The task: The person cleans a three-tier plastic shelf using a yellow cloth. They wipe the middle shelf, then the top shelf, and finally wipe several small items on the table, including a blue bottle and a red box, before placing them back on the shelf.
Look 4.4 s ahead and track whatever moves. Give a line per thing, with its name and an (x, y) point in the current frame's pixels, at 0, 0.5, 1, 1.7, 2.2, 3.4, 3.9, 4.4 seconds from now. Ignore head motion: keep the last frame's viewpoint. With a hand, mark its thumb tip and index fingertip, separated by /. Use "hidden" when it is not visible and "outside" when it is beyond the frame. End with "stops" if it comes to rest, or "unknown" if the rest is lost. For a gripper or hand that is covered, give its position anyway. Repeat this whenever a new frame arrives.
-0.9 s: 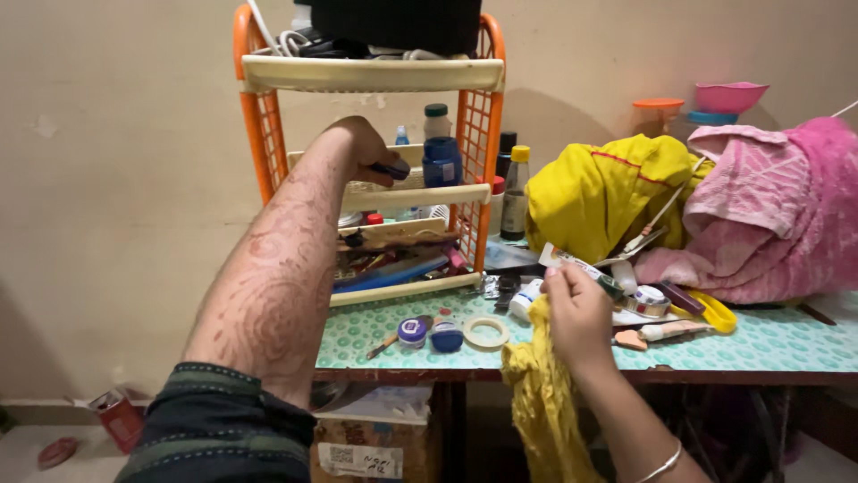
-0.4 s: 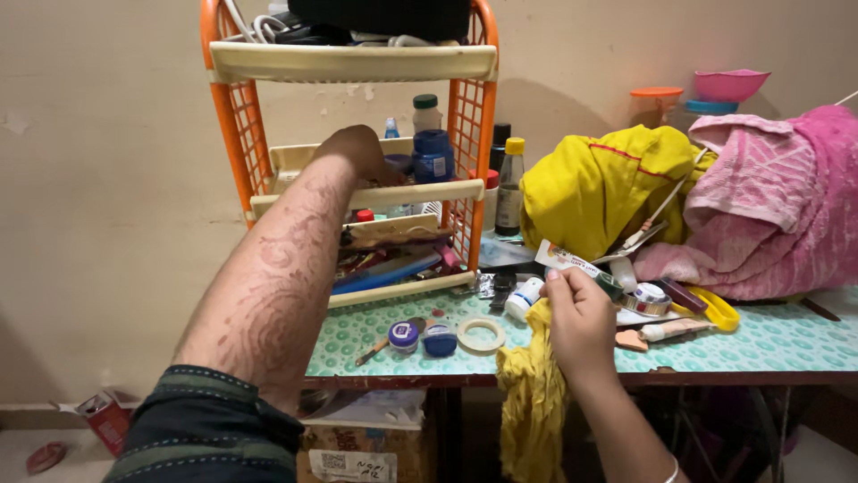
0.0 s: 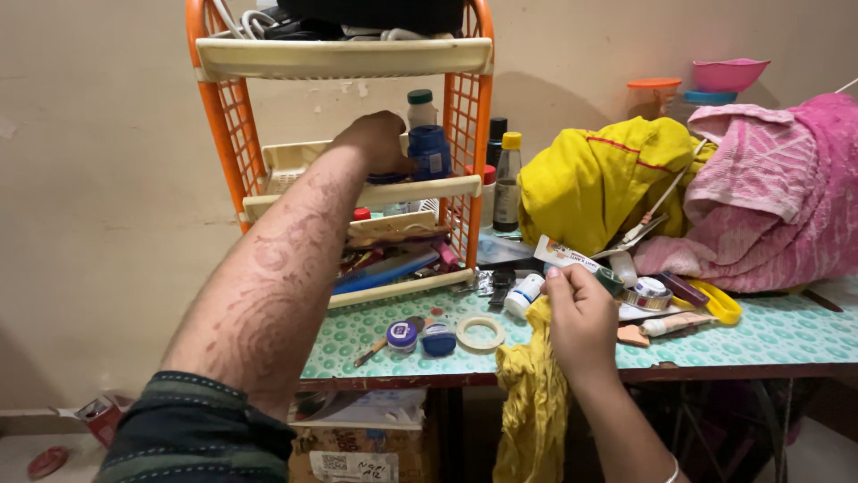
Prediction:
yellow cleaning cloth: (531, 400) (535, 403) (534, 406) (537, 402) (537, 404) (581, 411) (570, 393) (444, 404)
small white bottle with blue label: (523, 294) (523, 294) (523, 294) (523, 294) (523, 294) (534, 282) (454, 272) (453, 283)
left hand: (416, 171)/(402, 129) (423, 177)/(406, 146) (407, 173)/(417, 137) (407, 181)/(401, 142) (399, 156)/(366, 142) (520, 290)/(513, 271) (435, 274)/(444, 249) (462, 280)/(463, 250)
right hand: (553, 270)/(546, 293) (553, 271)/(547, 293) (552, 273)/(547, 296) (555, 271)/(551, 292) (556, 271)/(551, 291) (601, 280)/(593, 290) (580, 224)/(580, 238) (452, 299)/(458, 269)

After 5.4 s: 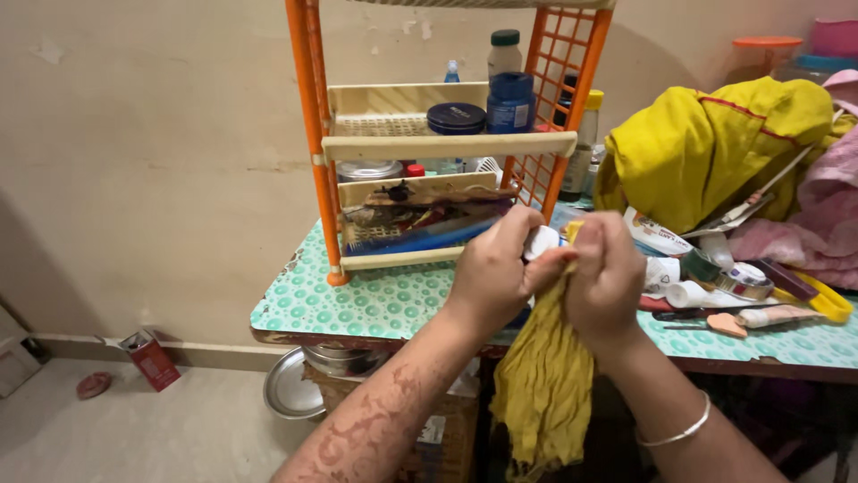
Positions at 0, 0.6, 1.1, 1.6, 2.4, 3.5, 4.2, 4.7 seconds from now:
yellow cleaning cloth: (547, 369) (559, 365) (564, 357) (570, 352) (562, 360) (556, 357) (556, 367) (555, 365)
small white bottle with blue label: (544, 244) (578, 264) (549, 233) (567, 248) (440, 43) (547, 104) (545, 107) (534, 74)
left hand: (573, 255)/(537, 231) (576, 269)/(573, 235) (545, 255)/(541, 220) (545, 269)/(563, 233) (462, 65)/(438, 60) (554, 110)/(542, 63) (527, 94)/(524, 67) (547, 99)/(535, 64)
right hand: (590, 225)/(581, 232) (587, 213)/(568, 228) (552, 249)/(568, 227) (582, 248)/(575, 240) (552, 241)/(571, 260) (531, 249)/(551, 255) stops

